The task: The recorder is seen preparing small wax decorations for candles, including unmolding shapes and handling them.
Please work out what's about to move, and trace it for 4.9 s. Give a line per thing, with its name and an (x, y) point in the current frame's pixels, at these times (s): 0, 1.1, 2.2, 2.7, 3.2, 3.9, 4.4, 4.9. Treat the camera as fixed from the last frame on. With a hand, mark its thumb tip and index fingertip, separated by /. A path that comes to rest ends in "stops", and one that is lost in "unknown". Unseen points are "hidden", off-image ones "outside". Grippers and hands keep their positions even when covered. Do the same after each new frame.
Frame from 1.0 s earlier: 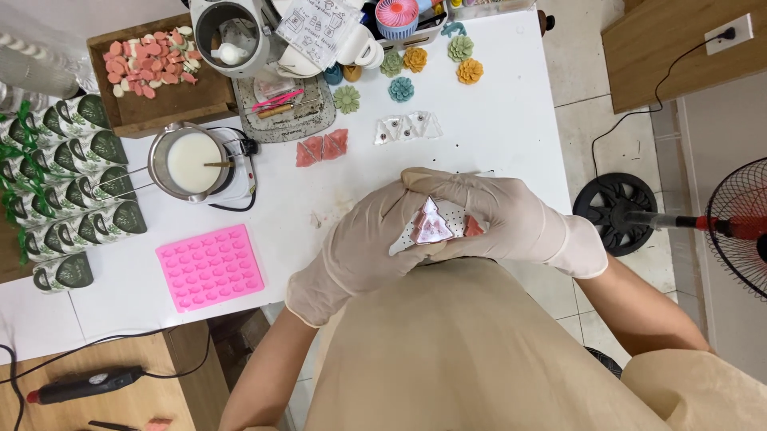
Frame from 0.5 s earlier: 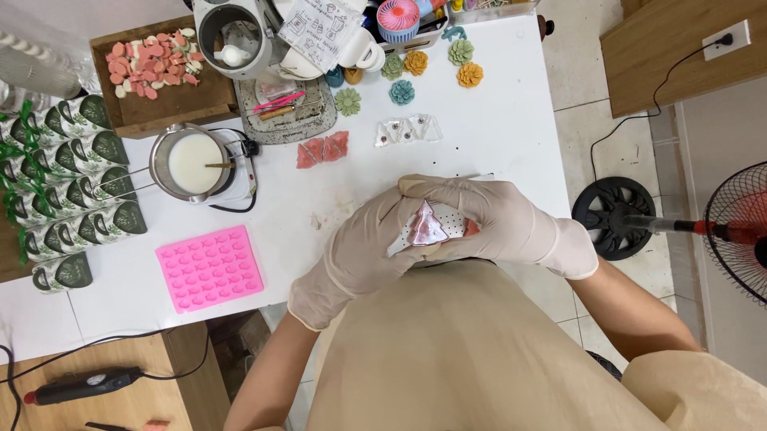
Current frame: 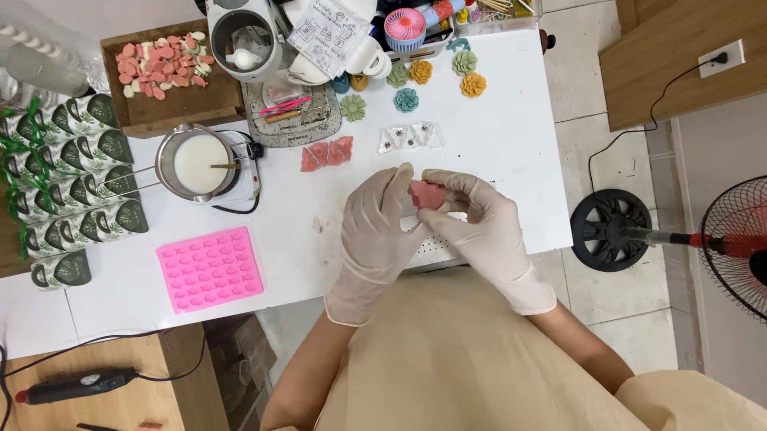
pink tree-shaped wax piece in clear mold: (427, 195) (426, 193) (425, 197) (424, 191) (455, 172) (436, 186) (423, 167) (422, 182)
left hand: (433, 212)/(405, 165) (417, 198)/(421, 181) (420, 195)/(417, 177) (414, 189)/(422, 176) (396, 179)/(430, 175) (422, 172)/(442, 168) (391, 151)/(427, 139) (400, 154)/(437, 144)
right hand: (425, 218)/(430, 174) (452, 184)/(431, 205) (442, 194)/(429, 203) (449, 194)/(438, 181) (444, 213)/(450, 149) (428, 219)/(442, 163) (427, 197)/(446, 145) (423, 213)/(415, 157)

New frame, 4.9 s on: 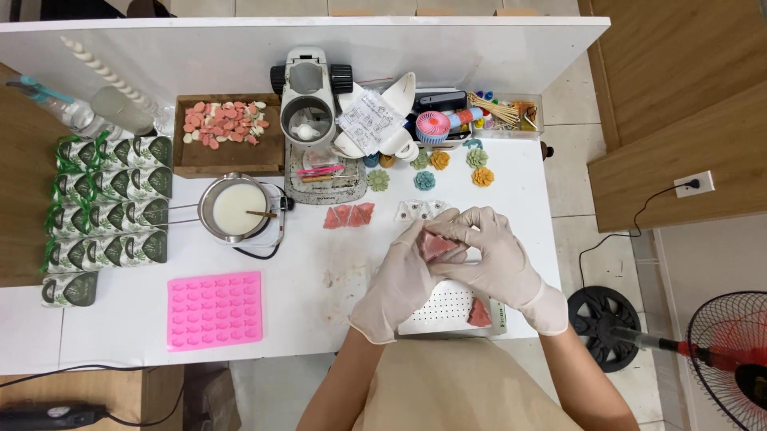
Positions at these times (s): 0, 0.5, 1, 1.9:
pink tree-shaped wax piece in clear mold: (436, 245) (457, 228) (440, 228) (423, 247)
left hand: (418, 219)/(450, 214) (390, 214)/(426, 197) (414, 221)/(447, 218) (438, 269)/(416, 219)
right hand: (437, 273)/(433, 223) (437, 242)/(455, 208) (433, 251)/(446, 207) (447, 228)/(420, 248)

